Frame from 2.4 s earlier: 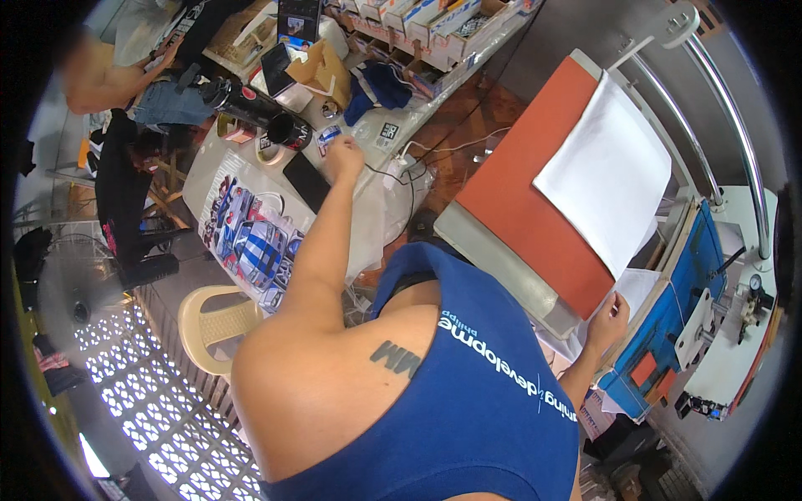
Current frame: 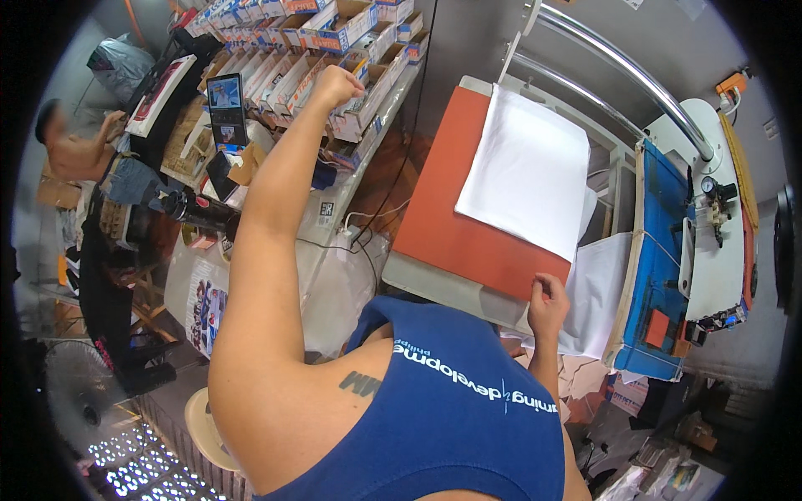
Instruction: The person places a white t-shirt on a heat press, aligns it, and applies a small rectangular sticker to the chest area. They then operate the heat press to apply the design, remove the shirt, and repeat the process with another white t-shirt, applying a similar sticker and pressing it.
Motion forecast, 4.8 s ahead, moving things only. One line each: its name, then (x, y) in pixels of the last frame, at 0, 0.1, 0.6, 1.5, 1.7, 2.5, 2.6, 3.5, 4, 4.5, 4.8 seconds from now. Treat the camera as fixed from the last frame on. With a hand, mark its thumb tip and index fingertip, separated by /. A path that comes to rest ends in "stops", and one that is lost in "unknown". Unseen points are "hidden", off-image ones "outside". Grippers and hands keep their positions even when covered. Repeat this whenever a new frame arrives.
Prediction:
small black DC logo sticker: hidden hidden hidden (462, 182) (490, 257) (486, 236) (491, 219) (488, 193) stops
left hand: (360, 96)/(359, 89) (355, 100)/(354, 93) (348, 100)/(350, 94) (429, 174)/(445, 177) (473, 244)/(484, 248) (476, 231)/(476, 231) (481, 223)/(482, 227) (451, 206)/(458, 200) (461, 201)/(468, 187) (456, 202)/(466, 179) (456, 201)/(467, 177)
right hand: (538, 280)/(538, 275) (537, 279)/(536, 273) (533, 273)/(533, 269) (515, 265)/(513, 257) (494, 254)/(489, 243) (496, 233)/(496, 230) (501, 227)/(499, 226) (492, 191)/(499, 185) (497, 202)/(503, 194) (492, 200)/(497, 192) unknown

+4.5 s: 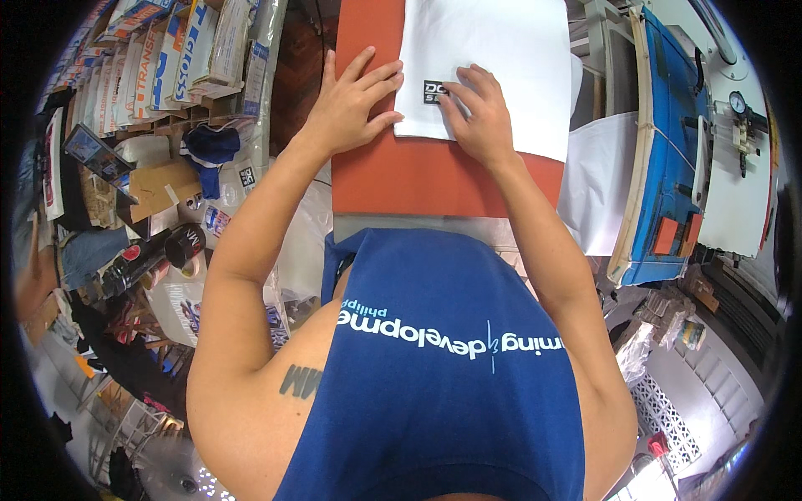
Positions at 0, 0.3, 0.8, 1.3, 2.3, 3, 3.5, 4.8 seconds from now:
left hand: (395, 114)/(399, 79) (395, 113)/(400, 78) (379, 99)/(417, 92) (382, 100)/(416, 92) (438, 129)/(435, 124) (373, 94)/(399, 84) (372, 97)/(412, 88) (377, 95)/(414, 87)

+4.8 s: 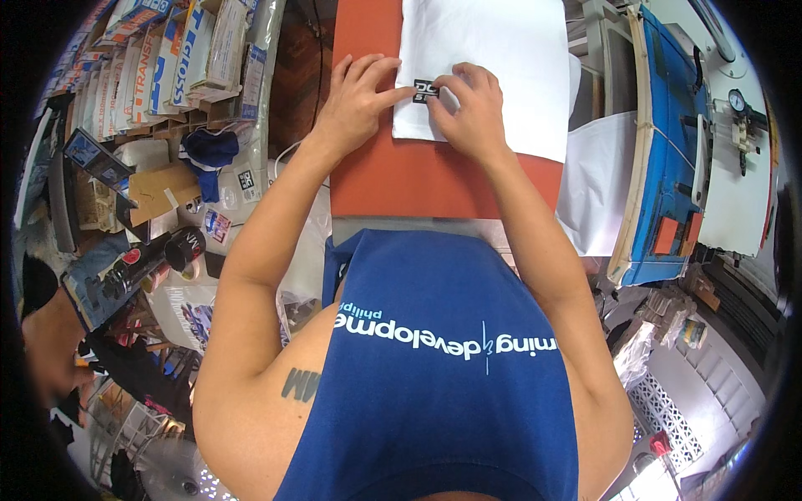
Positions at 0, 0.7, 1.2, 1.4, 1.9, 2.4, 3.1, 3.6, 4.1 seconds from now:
blue and white heat press head: (699, 160) (699, 158) (697, 150) (692, 144) (612, 133) (527, 150) (518, 130) stops
white t-shirt with blue car print: (598, 182) (598, 182) (598, 182) (598, 182) (598, 182) (598, 182) (575, 156) (609, 304) (544, 414)
left hand: (375, 97)/(411, 89) (369, 95)/(390, 90) (310, 141)/(324, 129) (289, 183)/(294, 174) (328, 270)/(331, 270) (316, 250)/(318, 248) (399, 303)/(397, 298) (581, 330)/(577, 316) (565, 440)/(562, 452)
right hand: (436, 99)/(440, 85) (713, 250)/(717, 256) (700, 224)/(701, 237) (696, 223)/(699, 232) (623, 224)/(712, 247) (505, 217)/(648, 202) (638, 109)/(646, 111) (626, 281)/(624, 273) (552, 410)/(536, 416)

